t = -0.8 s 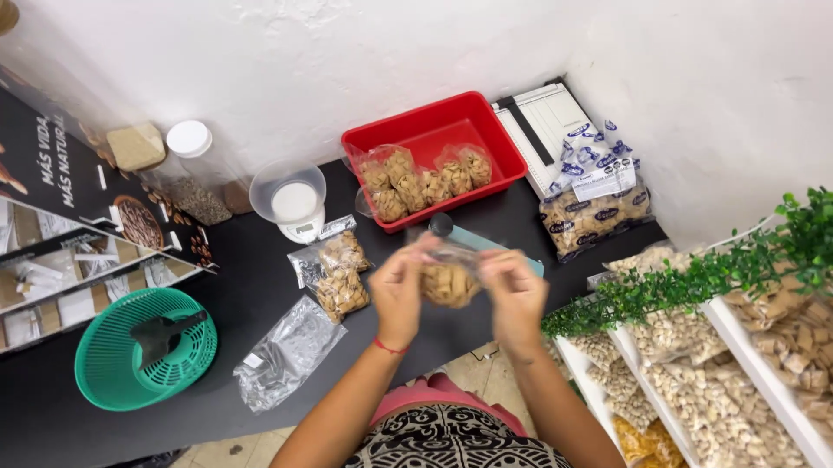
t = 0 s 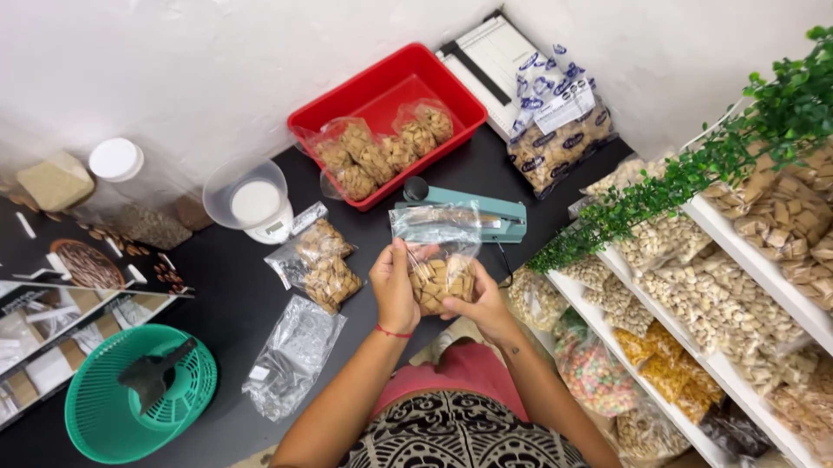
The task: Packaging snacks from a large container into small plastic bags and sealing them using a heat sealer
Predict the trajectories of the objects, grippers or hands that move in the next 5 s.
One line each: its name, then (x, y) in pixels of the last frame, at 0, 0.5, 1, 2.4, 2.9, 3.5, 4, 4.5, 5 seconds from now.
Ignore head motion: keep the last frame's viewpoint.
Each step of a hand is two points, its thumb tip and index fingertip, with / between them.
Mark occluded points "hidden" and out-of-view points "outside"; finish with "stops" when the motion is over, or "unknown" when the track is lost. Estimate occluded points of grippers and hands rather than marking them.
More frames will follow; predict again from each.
small clear bag of snacks: (440, 273) (423, 268) (469, 239) stops
left hand: (398, 241)/(419, 248) (383, 246)/(391, 246) (447, 222)/(434, 213) (485, 219)/(483, 198) (475, 222)/(475, 196) (468, 217)/(478, 197) (481, 220)/(484, 198) (452, 220)/(460, 192) (404, 126)/(430, 159)
right hand: (443, 302)/(458, 255) (432, 274)/(430, 249) (475, 239)/(477, 229) (474, 224)/(477, 231) (471, 230)/(474, 229) (470, 231)/(472, 235) stops

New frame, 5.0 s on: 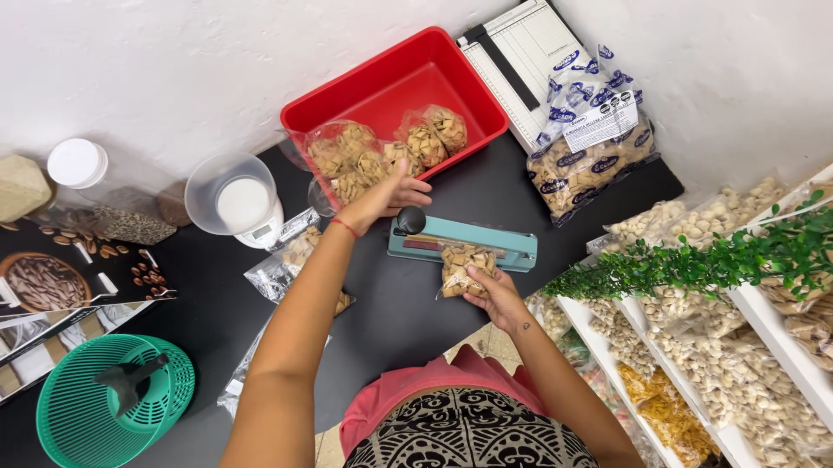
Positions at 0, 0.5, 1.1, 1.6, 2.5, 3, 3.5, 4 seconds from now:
left hand: (400, 156)/(431, 187) (448, 188)/(430, 206) (434, 193)/(419, 211) (422, 195)/(417, 211) (425, 194)/(420, 209) (426, 194)/(420, 208) (451, 184)/(437, 197) (445, 242)/(448, 220)

